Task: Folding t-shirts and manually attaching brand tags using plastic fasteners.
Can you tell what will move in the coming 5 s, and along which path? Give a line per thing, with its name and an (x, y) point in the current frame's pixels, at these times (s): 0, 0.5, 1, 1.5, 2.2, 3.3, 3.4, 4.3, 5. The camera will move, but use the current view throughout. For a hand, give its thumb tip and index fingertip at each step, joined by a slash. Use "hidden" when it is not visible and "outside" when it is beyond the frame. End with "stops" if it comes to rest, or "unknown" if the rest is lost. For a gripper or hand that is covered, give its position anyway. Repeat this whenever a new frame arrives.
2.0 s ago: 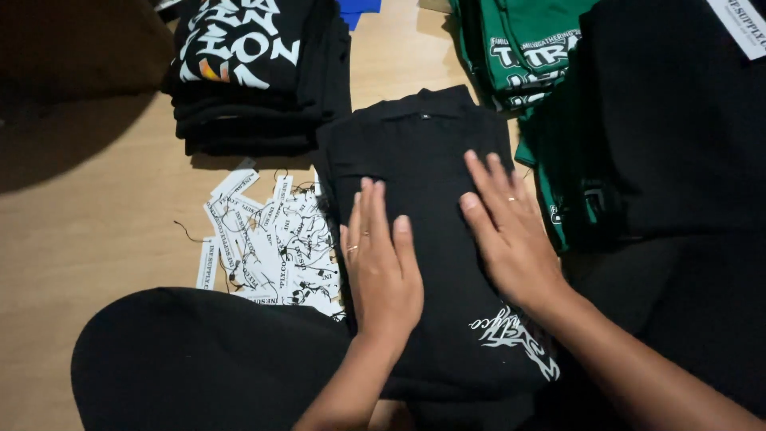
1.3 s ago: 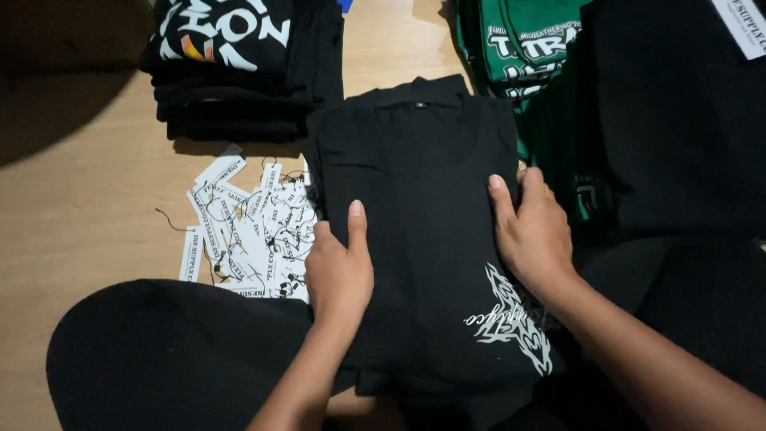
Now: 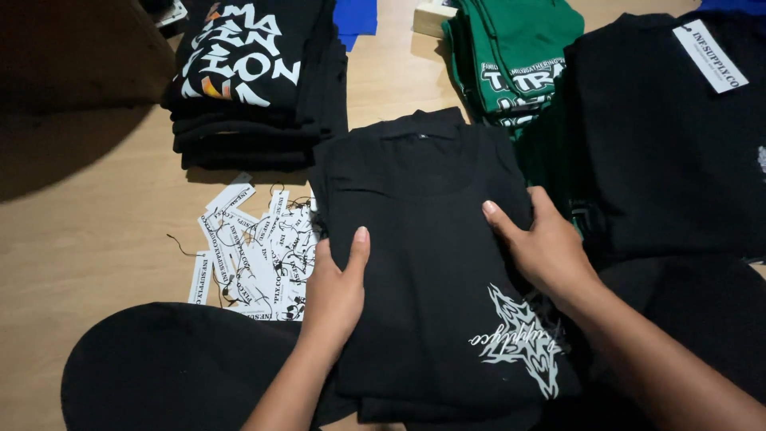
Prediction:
black t-shirt with white star logo: (437, 269) (434, 275) (437, 272) (434, 275) (439, 284) (432, 290) (430, 289) (422, 287) (424, 287)
left hand: (359, 227)/(329, 247) (354, 244)/(325, 253) (356, 233)/(333, 248) (353, 230)/(328, 242) (353, 229)/(324, 239) (411, 208)/(414, 183) (401, 207)/(405, 181) (298, 244)/(285, 250) (269, 246)/(259, 245)
right hand: (481, 203)/(510, 204) (484, 217)/(513, 205) (481, 211)/(520, 200) (496, 213)/(527, 202) (501, 212)/(524, 204) (429, 199)/(425, 184) (429, 192)/(435, 187) (426, 179)/(424, 173) (427, 178)/(423, 173)

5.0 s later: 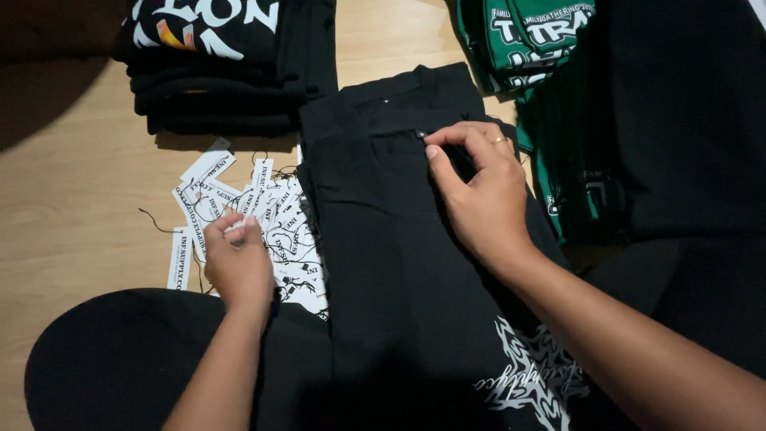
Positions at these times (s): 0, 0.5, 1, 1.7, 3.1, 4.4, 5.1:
white brand tag with string: (248, 237) (288, 224) (382, 314) (355, 305) (320, 283) hidden hidden
left hand: (252, 223)/(241, 222) (312, 245)/(293, 271) (435, 138)/(425, 164) (419, 156)/(432, 174) (371, 183)/(359, 143) (406, 172)/(405, 158) (396, 142)/(399, 146)
right hand: (433, 149)/(429, 143) (433, 150)/(430, 143) (437, 155)/(434, 144) (406, 172)/(409, 147) (406, 171)/(416, 162) (425, 152)/(426, 145) (414, 136)/(415, 125)

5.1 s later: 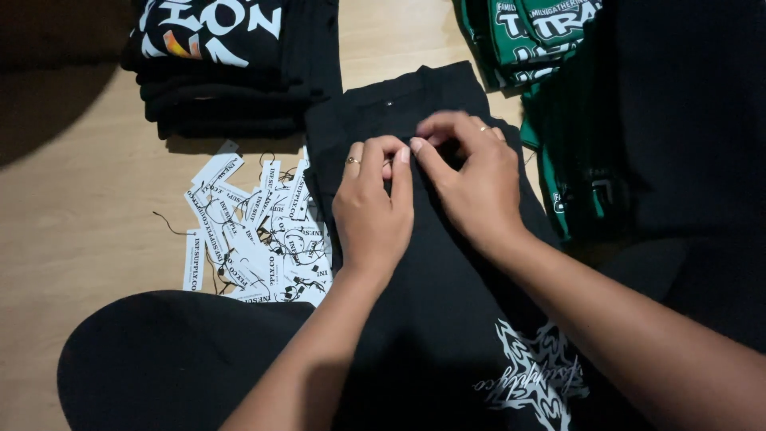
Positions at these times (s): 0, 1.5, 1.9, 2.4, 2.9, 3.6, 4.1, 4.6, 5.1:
left hand: (397, 152)/(400, 154) (406, 134)/(410, 128) (401, 135)/(404, 133) (401, 136)/(403, 136) (410, 132)/(410, 126) stops
right hand: (416, 144)/(417, 133) (430, 133)/(424, 125) (432, 129)/(426, 126) (426, 138)/(425, 134) (427, 137)/(425, 132) (425, 137)/(423, 132) (427, 133)/(427, 132) (425, 137)/(425, 133) (429, 139)/(426, 121)

